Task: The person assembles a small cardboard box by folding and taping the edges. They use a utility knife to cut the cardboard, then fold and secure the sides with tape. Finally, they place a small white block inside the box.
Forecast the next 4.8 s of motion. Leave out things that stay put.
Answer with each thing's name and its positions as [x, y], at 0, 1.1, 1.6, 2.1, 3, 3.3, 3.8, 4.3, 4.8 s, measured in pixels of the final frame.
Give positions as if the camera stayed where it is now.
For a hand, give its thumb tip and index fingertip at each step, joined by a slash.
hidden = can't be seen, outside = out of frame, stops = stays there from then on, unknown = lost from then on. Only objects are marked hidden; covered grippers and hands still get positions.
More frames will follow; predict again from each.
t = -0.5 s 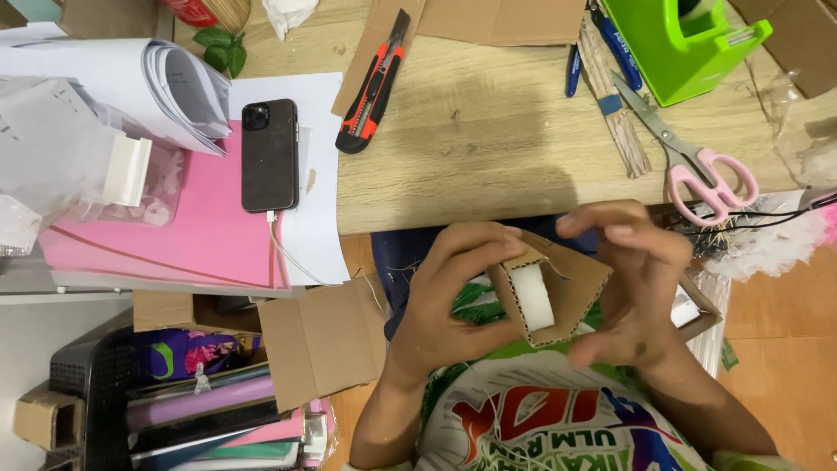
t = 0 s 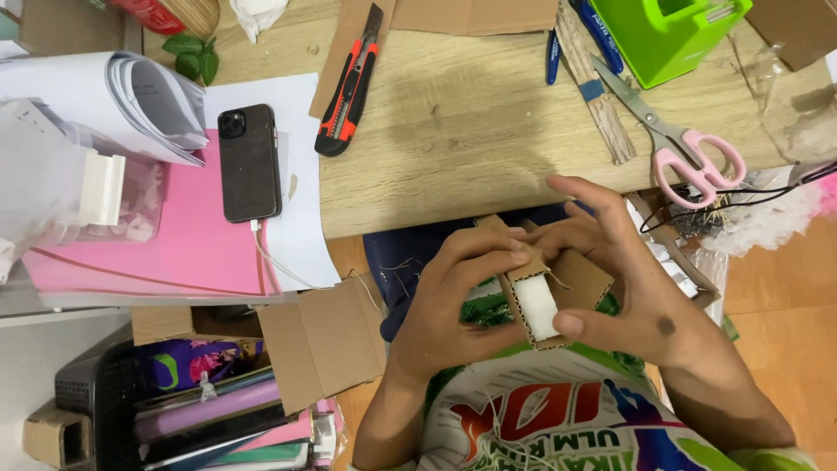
creased brown cardboard sheet: [549, 283] [480, 283] [497, 294] [458, 222] [519, 232] [493, 254] [533, 244] [521, 251] [507, 242]
small white block: [536, 306] [457, 227] [481, 236] [651, 187] [611, 224] [534, 270] [567, 229] [561, 242] [542, 228]
left hand: [537, 315]/[524, 260] [428, 251]/[481, 211] [462, 267]/[489, 240] [400, 249]/[413, 189] [394, 244]/[321, 157] [464, 251]/[497, 182] [515, 278]/[524, 206] [520, 274]/[518, 226] [502, 255]/[493, 210]
right hand: [551, 320]/[550, 181] [492, 231]/[472, 201] [507, 266]/[479, 214] [630, 233]/[675, 145] [608, 264]/[617, 193] [547, 308]/[527, 232] [546, 251]/[566, 224] [533, 259]/[544, 237] [509, 259]/[529, 220]

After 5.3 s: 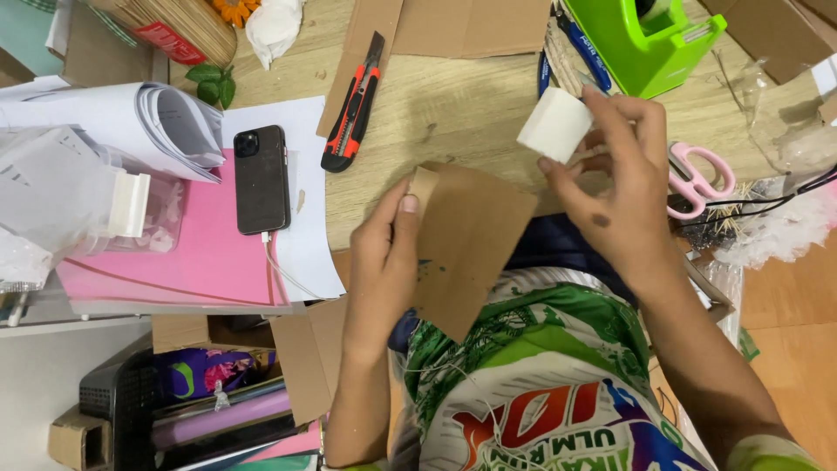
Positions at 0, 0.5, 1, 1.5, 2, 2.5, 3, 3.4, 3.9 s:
creased brown cardboard sheet: [464, 246] [441, 183] [409, 146] [417, 171] [397, 167] [361, 157] [344, 154] [357, 155] [353, 156]
small white block: [555, 126] [510, 113] stops
pink-handled scissors: [668, 154] [668, 154] [668, 154] [668, 154] [668, 154] [656, 165] [566, 278] [527, 264] [520, 272]
left hand: [409, 198]/[426, 170] [427, 233]/[418, 186] [513, 280]/[498, 264] [466, 235]/[484, 232] [477, 218]/[488, 216] [453, 211]/[433, 179] [444, 202]/[399, 163] [455, 217]/[389, 175] [450, 209]/[382, 168]
right hand: [551, 161]/[587, 91] [561, 159]/[468, 178] [511, 162]/[505, 103] [503, 182]/[519, 92] [574, 189]/[556, 140] [670, 204]/[687, 155] [593, 353]/[535, 271] [497, 294]/[494, 258] [493, 300]/[494, 244]

